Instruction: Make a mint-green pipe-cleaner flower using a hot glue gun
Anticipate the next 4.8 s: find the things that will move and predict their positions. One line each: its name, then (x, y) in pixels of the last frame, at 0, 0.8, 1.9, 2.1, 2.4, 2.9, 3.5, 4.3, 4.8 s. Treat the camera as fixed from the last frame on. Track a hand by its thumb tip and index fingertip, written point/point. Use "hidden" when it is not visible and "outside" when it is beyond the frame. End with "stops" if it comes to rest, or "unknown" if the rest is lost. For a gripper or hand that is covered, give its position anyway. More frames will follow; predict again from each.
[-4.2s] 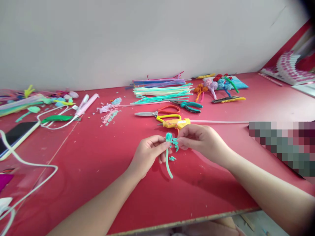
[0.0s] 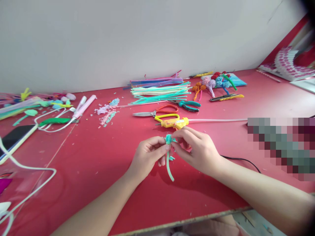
yellow hot glue gun: (178, 123) (178, 123) (186, 115) (178, 122) (170, 131) (166, 133) (168, 132) (191, 117) (184, 130)
mint-green pipe-cleaner flower: (168, 142) (166, 139) (154, 130) (171, 143) (185, 157) (184, 157) (183, 156) (153, 129) (151, 128)
long translucent glue stick: (229, 120) (229, 120) (229, 116) (227, 119) (224, 128) (246, 117) (230, 117) (232, 115) (225, 134)
left hand: (171, 146)/(170, 152) (167, 141)/(169, 146) (156, 134)/(159, 135) (170, 145)/(174, 144) (185, 159)/(190, 159) (183, 158)/(189, 161) (182, 157)/(188, 159) (155, 133)/(155, 135) (151, 132)/(154, 133)
right hand: (176, 143)/(173, 141) (182, 134)/(180, 133) (183, 125)/(179, 129) (181, 126)/(175, 130) (177, 133)/(170, 141) (192, 123)/(190, 123) (176, 132)/(167, 136) (184, 128)/(182, 130) (178, 137)/(171, 136)

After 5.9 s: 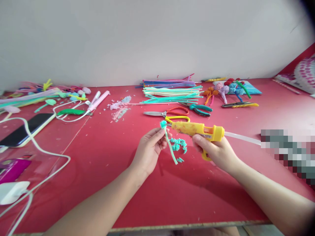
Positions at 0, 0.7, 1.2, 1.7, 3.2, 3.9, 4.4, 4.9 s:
yellow hot glue gun: (201, 132) (200, 132) (200, 132) (200, 131) (196, 124) (192, 123) stops
mint-green pipe-cleaner flower: (164, 127) (164, 127) (164, 127) (164, 127) (161, 126) (164, 127) (172, 133) (177, 137)
long translucent glue stick: (247, 139) (247, 139) (247, 139) (247, 139) (243, 130) (242, 126) stops
small mint-green pipe-cleaner petal: hidden hidden hidden hidden (180, 160) (180, 159) (181, 140) (186, 137)
left hand: (165, 131)/(168, 133) (165, 131)/(167, 133) (165, 131)/(167, 133) (165, 131)/(167, 132) (163, 129)/(164, 131) (165, 130)/(168, 132) (172, 135)/(174, 137) (178, 140)/(179, 145)
right hand: (192, 136)/(200, 148) (192, 137)/(201, 148) (192, 137)/(195, 147) (192, 137)/(188, 143) (193, 136)/(192, 135) (185, 160)/(182, 161) (188, 142)/(183, 143) (190, 138)/(190, 141)

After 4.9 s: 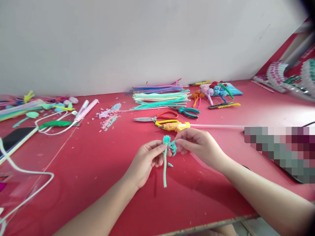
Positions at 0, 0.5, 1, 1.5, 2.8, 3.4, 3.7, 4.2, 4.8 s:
yellow hot glue gun: (179, 127) (179, 127) (179, 127) (179, 127) (179, 127) (179, 127) (179, 127) (180, 127) (189, 119)
mint-green pipe-cleaner flower: (166, 142) (171, 147) (171, 148) (170, 146) (171, 148) (172, 148) (171, 147) (163, 140) (155, 137)
left hand: (167, 145)/(169, 150) (170, 149)/(173, 155) (171, 148)/(173, 154) (171, 148)/(172, 154) (169, 151)/(172, 152) (171, 151)/(175, 154) (171, 151)/(174, 153) (164, 143)/(163, 144) (158, 140)/(159, 142)
right hand: (178, 142)/(178, 145) (178, 147)/(177, 149) (178, 145)/(178, 145) (175, 147)/(175, 144) (181, 154)/(179, 155) (180, 154)/(177, 153) (179, 155)/(176, 153) (182, 135)/(191, 136) (186, 129)/(189, 132)

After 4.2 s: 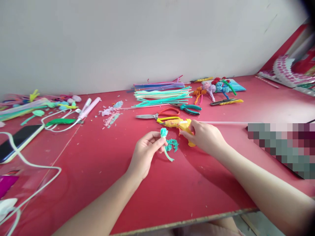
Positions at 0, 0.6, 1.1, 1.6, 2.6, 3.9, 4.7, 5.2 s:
yellow hot glue gun: (181, 124) (190, 115) (189, 118) (189, 121) (186, 133) stops
mint-green pipe-cleaner flower: (164, 136) (157, 133) (169, 146) (174, 146) (154, 131) stops
long translucent glue stick: (225, 123) (227, 120) (238, 129) (231, 129) (227, 138) stops
left hand: (165, 139)/(165, 139) (160, 136)/(161, 138) (176, 148)/(182, 157) (176, 149)/(179, 153) (158, 133)/(162, 138) stops
right hand: (183, 132)/(193, 132) (188, 125)/(190, 128) (179, 141)/(179, 135) (178, 138)/(178, 137) (182, 140)/(184, 150) (181, 138)/(191, 151) (180, 139)/(184, 150) (181, 139)/(183, 149)

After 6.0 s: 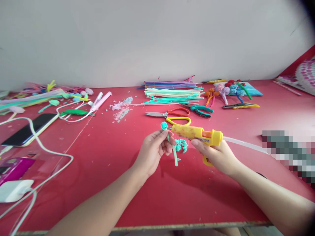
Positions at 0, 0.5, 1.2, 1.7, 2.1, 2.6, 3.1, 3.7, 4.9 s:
yellow hot glue gun: (199, 134) (199, 125) (191, 126) stops
mint-green pipe-cleaner flower: (165, 128) (163, 128) (166, 130) (167, 130) (175, 137) (177, 138) (179, 140) (181, 143) (182, 143)
long translucent glue stick: (247, 145) (244, 131) (240, 124) (237, 123) stops
small mint-green pipe-cleaner petal: hidden hidden hidden (180, 146) (185, 134) (188, 134) (189, 135) (185, 139) (185, 140)
left hand: (169, 131)/(172, 137) (166, 130)/(168, 134) (169, 132)/(172, 137) (170, 133)/(173, 138) (178, 139)/(179, 147) (179, 141)/(183, 148) (181, 143)/(183, 151) (183, 146)/(186, 153) (183, 146)/(185, 154)
right hand: (191, 141)/(191, 148) (194, 139)/(189, 135) (194, 133)/(195, 131) (185, 148)/(186, 153) (195, 138)/(186, 138) (196, 134)/(193, 134) (193, 138)/(193, 139) (188, 140)/(187, 142) (190, 145)/(187, 142)

